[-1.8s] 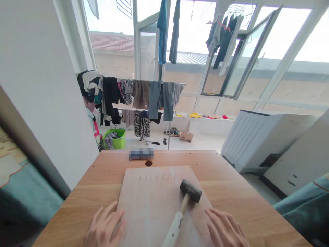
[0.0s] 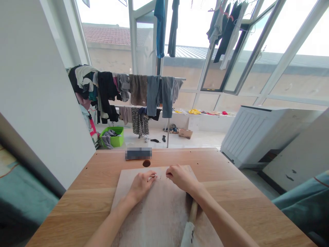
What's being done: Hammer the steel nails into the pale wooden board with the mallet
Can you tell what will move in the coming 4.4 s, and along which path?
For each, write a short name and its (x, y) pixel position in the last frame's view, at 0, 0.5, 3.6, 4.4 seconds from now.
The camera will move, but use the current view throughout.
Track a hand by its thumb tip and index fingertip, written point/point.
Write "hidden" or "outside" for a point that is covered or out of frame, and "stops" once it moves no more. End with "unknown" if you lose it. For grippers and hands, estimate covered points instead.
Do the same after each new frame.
black-headed mallet: (193, 211) (193, 211) hidden (201, 210)
left hand: (155, 178)/(157, 176) (152, 182)/(154, 186) (158, 201)/(164, 200) (173, 180)/(176, 180)

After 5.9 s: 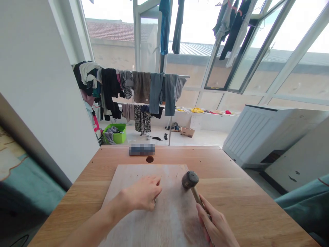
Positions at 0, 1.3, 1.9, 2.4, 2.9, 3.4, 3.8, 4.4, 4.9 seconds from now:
black-headed mallet: (197, 198) (197, 198) (183, 184) (187, 192) (188, 206) (189, 206) (189, 206) (187, 200) (174, 183)
left hand: (151, 203)/(154, 201) (168, 175)/(171, 175) (168, 175)/(171, 169) (162, 189)/(163, 183) (153, 208)/(155, 207) (153, 217)/(153, 216) (162, 176)/(166, 170) (161, 174)/(164, 173) (161, 175)/(164, 172)
right hand: (196, 203)/(193, 194) (195, 202)/(192, 193) (182, 189)/(179, 181) (186, 198)/(183, 188) (190, 216)/(186, 205) (191, 215)/(186, 205) (191, 215)/(186, 205) (187, 207)/(182, 197) (173, 187)/(170, 178)

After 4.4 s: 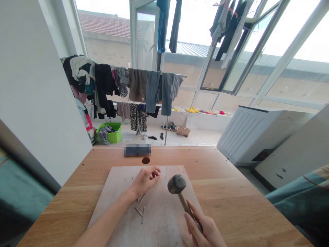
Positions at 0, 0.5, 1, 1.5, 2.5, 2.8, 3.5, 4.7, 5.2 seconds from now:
black-headed mallet: (185, 204) (172, 186) (169, 187) (177, 201) (177, 208) (173, 197) (162, 187) (170, 204) (169, 203)
left hand: (158, 177)/(161, 175) (158, 177)/(161, 174) (155, 178)/(160, 177) (146, 194)/(147, 192) (151, 176)/(153, 176) (151, 176)/(153, 173) (148, 177)/(152, 174) (143, 172)/(145, 170) (143, 176)/(145, 176)
right hand: (186, 211)/(180, 200) (170, 191)/(168, 181) (169, 192)/(165, 184) (178, 210)/(173, 198) (179, 217)/(172, 205) (173, 203)/(170, 193) (161, 193)/(159, 183) (170, 211)/(167, 201) (169, 211)/(166, 201)

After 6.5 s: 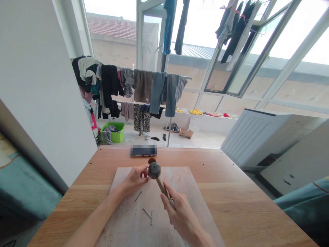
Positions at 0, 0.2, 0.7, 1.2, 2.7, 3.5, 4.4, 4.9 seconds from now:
black-headed mallet: (162, 187) (162, 188) (174, 206) (174, 207) (170, 199) (174, 208) (173, 208) (155, 183)
steel nail: (147, 213) (147, 213) (147, 213) (147, 213) (147, 213) (136, 180) (138, 178) (138, 177)
left hand: (148, 178)/(150, 176) (148, 179)/(150, 174) (139, 195)/(142, 196) (143, 175)/(145, 176) (141, 201)/(146, 196) (133, 183)/(138, 184) (138, 178)/(141, 174) (138, 178)/(141, 173)
right hand: (162, 193)/(159, 184) (163, 194)/(159, 186) (175, 216)/(170, 203) (175, 216)/(169, 204) (170, 205)/(167, 194) (177, 217)/(169, 206) (176, 217)/(168, 206) (154, 189)/(151, 179)

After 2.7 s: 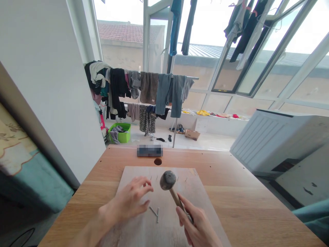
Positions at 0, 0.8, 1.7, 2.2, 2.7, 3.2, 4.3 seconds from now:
black-headed mallet: (176, 199) (180, 208) (179, 208) (161, 182) (159, 186) (181, 209) (165, 197)
steel nail: (153, 211) (143, 178) stops
steel nail: (157, 215) (157, 215) (157, 215) (157, 215) (157, 215) hidden (138, 177)
left hand: (147, 199)/(152, 194) (139, 181)/(144, 182) (144, 177)/(148, 173) (145, 177)/(147, 172) (145, 178)/(145, 171) unknown
right hand: (176, 205)/(172, 194) (183, 217)/(175, 206) (181, 218)/(174, 207) (160, 188)/(157, 178) (159, 191)/(155, 182) (183, 222)/(178, 209) (163, 202)/(160, 192)

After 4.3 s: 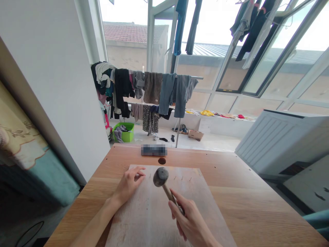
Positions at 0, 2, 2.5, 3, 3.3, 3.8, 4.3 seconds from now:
black-headed mallet: (170, 196) (211, 216) stops
pale wooden board: (163, 209) (236, 218) (222, 215) (178, 205) stops
steel nail: (190, 179) (190, 179) (190, 179) (190, 179) (199, 176) hidden hidden
steel nail: (143, 175) (211, 178) (211, 178) (211, 178) (163, 176) hidden hidden
left hand: (143, 176)/(146, 170) outside/(208, 221) (201, 235)/(198, 213) (146, 188)/(145, 181) (156, 175)/(157, 171) (163, 174)/(164, 173) (172, 175)/(174, 175)

